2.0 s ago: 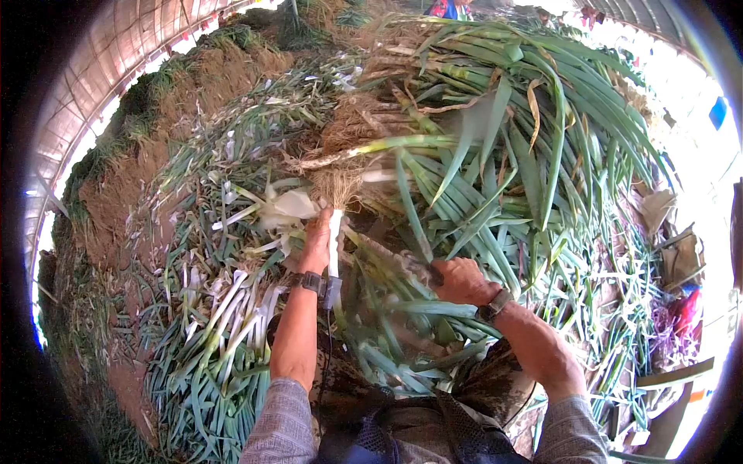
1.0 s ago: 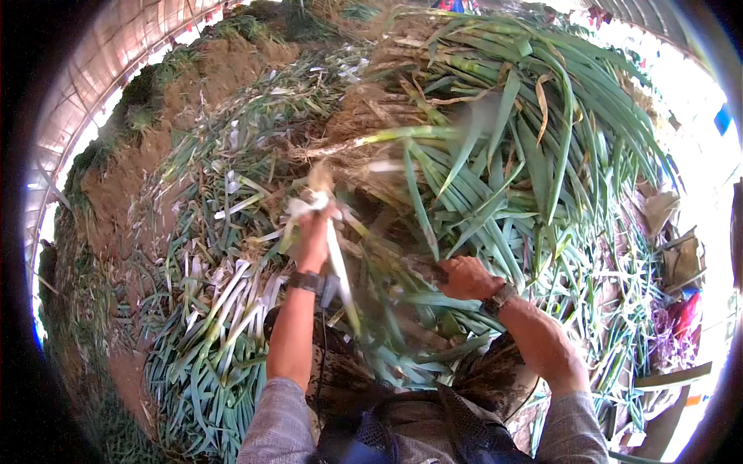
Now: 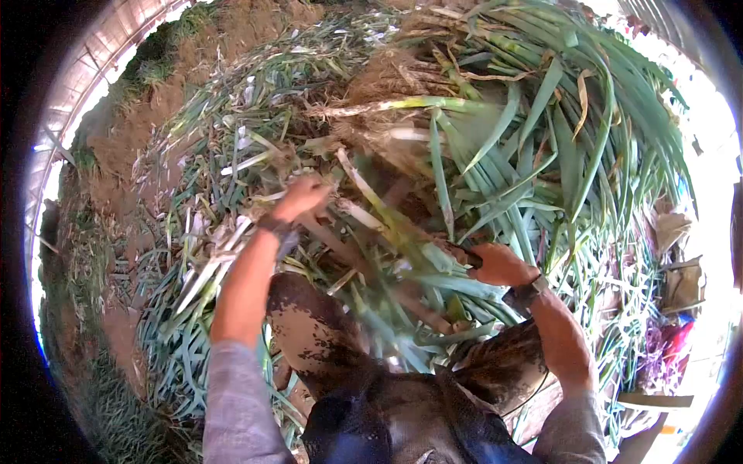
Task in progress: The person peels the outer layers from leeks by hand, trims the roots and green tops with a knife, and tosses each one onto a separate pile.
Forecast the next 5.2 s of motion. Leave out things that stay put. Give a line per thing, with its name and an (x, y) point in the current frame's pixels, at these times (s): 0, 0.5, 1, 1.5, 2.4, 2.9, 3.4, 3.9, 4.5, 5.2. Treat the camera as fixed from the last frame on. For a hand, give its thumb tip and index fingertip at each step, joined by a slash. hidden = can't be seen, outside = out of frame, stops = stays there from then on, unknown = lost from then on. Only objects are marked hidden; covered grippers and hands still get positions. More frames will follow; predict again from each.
black-handled knife: (455, 252) (468, 269) (465, 269) (456, 267) (452, 262) (450, 255) (447, 275) (457, 263) (447, 247) (447, 253)
long leek with roots: (389, 220) (390, 213) (401, 231) (415, 255) (416, 249) (421, 252) (418, 251) (415, 248) (407, 259) (409, 264)
left hand: (326, 189)/(328, 180) (376, 172)/(372, 179) (387, 197)/(398, 204) (411, 242)/(412, 235) (389, 219)/(393, 217) (398, 230)/(407, 232) (400, 236)/(404, 233) (388, 211)/(394, 204) (390, 219)/(391, 219) (387, 219)/(395, 223)
right hand: (471, 266)/(473, 257) (479, 277)/(486, 268) (486, 285)/(488, 274) (475, 286)/(478, 271) (467, 275)/(470, 261) (464, 269)/(468, 254) (456, 283)/(459, 270) (469, 276)/(472, 259) (462, 261)/(466, 248) (468, 267)/(471, 253)

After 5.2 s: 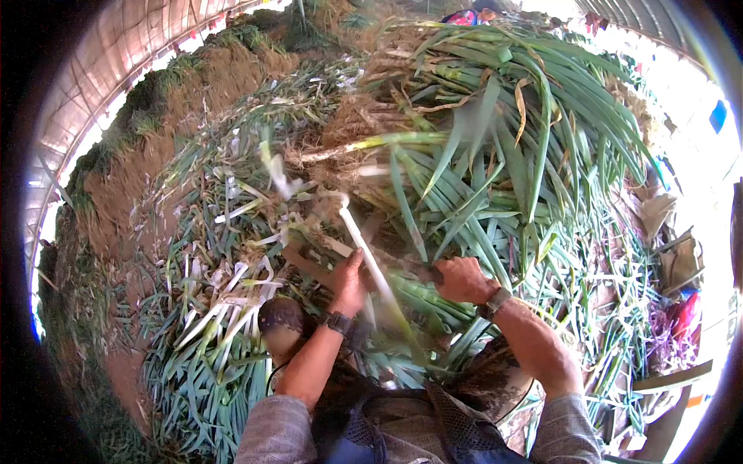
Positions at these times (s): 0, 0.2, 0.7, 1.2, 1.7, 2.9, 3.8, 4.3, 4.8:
black-handled knife: (418, 270) (424, 270) (442, 282) (445, 285) (424, 273) (422, 274) (431, 279) (436, 262) (467, 239)
long leek with roots: (381, 282) (350, 272) (185, 226) hidden hidden hidden hidden hidden hidden
thick leafy leek: (392, 278) (392, 278) (392, 278) (390, 278) (393, 275) (353, 272) (281, 237) (129, 251) hidden
left hand: (358, 245)/(366, 249) (317, 221)/(338, 223) (186, 204)/(175, 192) (364, 258)/(365, 257) (363, 254)/(372, 253) (311, 238)/(340, 248) (222, 214)/(242, 202) (131, 203)/(123, 219) (385, 153)/(378, 124)
right hand: (439, 280)/(441, 268) (443, 282)/(443, 269) (466, 293)/(467, 287) (457, 290)/(461, 286) (435, 281)/(438, 272) (434, 280)/(432, 270) (444, 286)/(435, 274) (456, 279)/(454, 267) (477, 264)/(478, 254)

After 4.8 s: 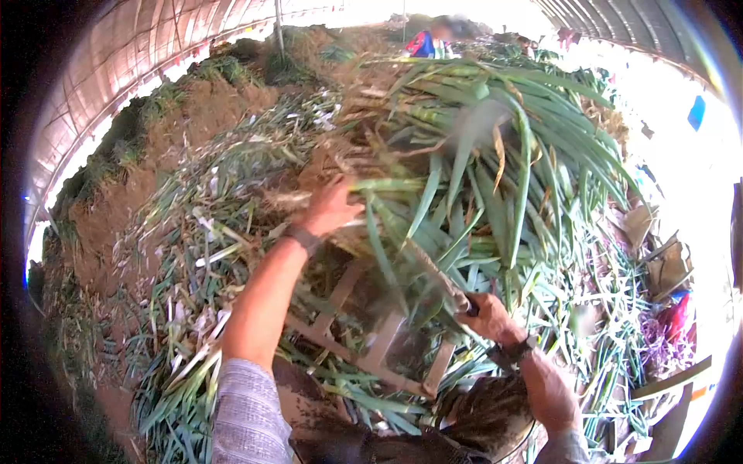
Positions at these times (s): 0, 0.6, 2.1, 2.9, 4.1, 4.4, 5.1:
black-handled knife: (448, 289) (456, 307) (445, 330) (442, 334) (434, 336) (413, 316) (437, 337)
long yellow-green leek: (377, 184) (379, 207) (370, 298) (377, 303) (392, 330) (390, 327) (388, 325)
white-stemmed leafy leek: hidden hidden (355, 308) (357, 326) stops
left hand: (360, 206)/(352, 174) (417, 247)/(398, 230) (381, 348)/(395, 335) (347, 286)/(346, 294) (371, 318)/(378, 318) (367, 311)/(376, 314) (358, 305)/(341, 290)
right hand: (459, 313)/(460, 302) (466, 316)/(473, 311) (461, 340)/(462, 329) (458, 344)/(457, 331) (440, 335)/(446, 331) (424, 325)/(427, 315) (448, 352)/(450, 339)

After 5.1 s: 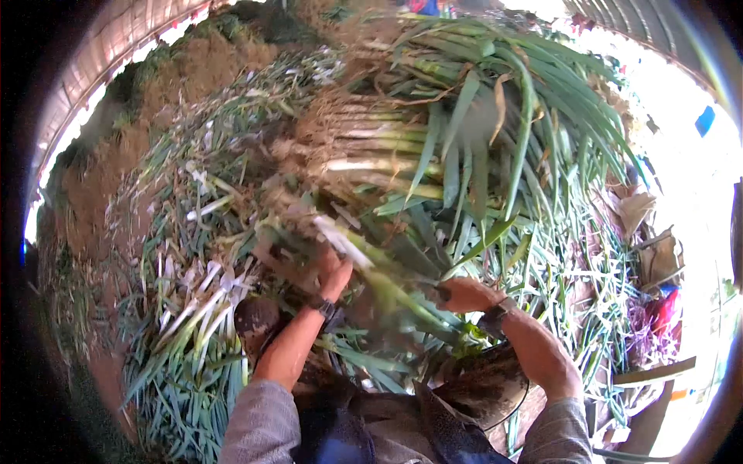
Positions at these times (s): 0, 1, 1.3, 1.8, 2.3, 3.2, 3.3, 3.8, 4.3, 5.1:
black-handled knife: (427, 289) (430, 276) (419, 265) (411, 272) (413, 281) (409, 275) (400, 270) (401, 266) (406, 262) (388, 248)
long yellow-green leek: (377, 276) (381, 272) (387, 275) (365, 278) (341, 269) (200, 334) hidden hidden hidden hidden
white-stemmed leafy leek: (347, 264) (347, 264) (347, 264) (347, 264) (347, 264) (347, 264) (347, 264) (345, 252) (351, 247) (343, 249)
left hand: (348, 253)/(331, 238) (361, 250)/(367, 249) (364, 245)/(373, 244) (326, 233)/(343, 233) (295, 215)/(307, 217) (192, 223)/(194, 232) (249, 217)/(251, 224) (328, 233)/(319, 238) (340, 230)/(343, 226) (340, 224)/(347, 222)
right hand: (438, 305)/(439, 293) (444, 290)/(440, 277) (434, 274)/(437, 264) (424, 281)/(423, 266) (432, 288)/(430, 278) (424, 283)/(427, 276) (419, 280)/(420, 272) (411, 276)/(415, 264) (413, 267)/(416, 255) (388, 250)/(392, 227)

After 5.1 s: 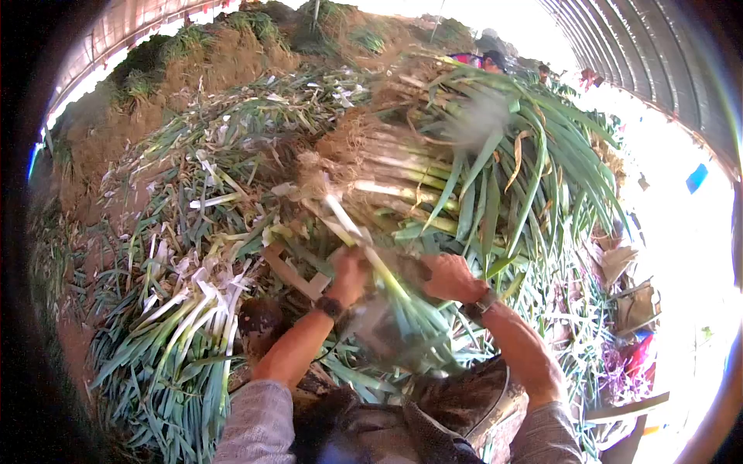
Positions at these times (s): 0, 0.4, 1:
black-handled knife: (411, 268) (441, 310) (428, 297)
white-stemmed leafy leek: (376, 262) (346, 282) (361, 289)
left hand: (362, 241)/(368, 240) (338, 232)/(341, 241) (360, 255)/(359, 260)
right hand: (412, 269)/(415, 250) (450, 322)/(453, 314) (440, 306)/(443, 297)

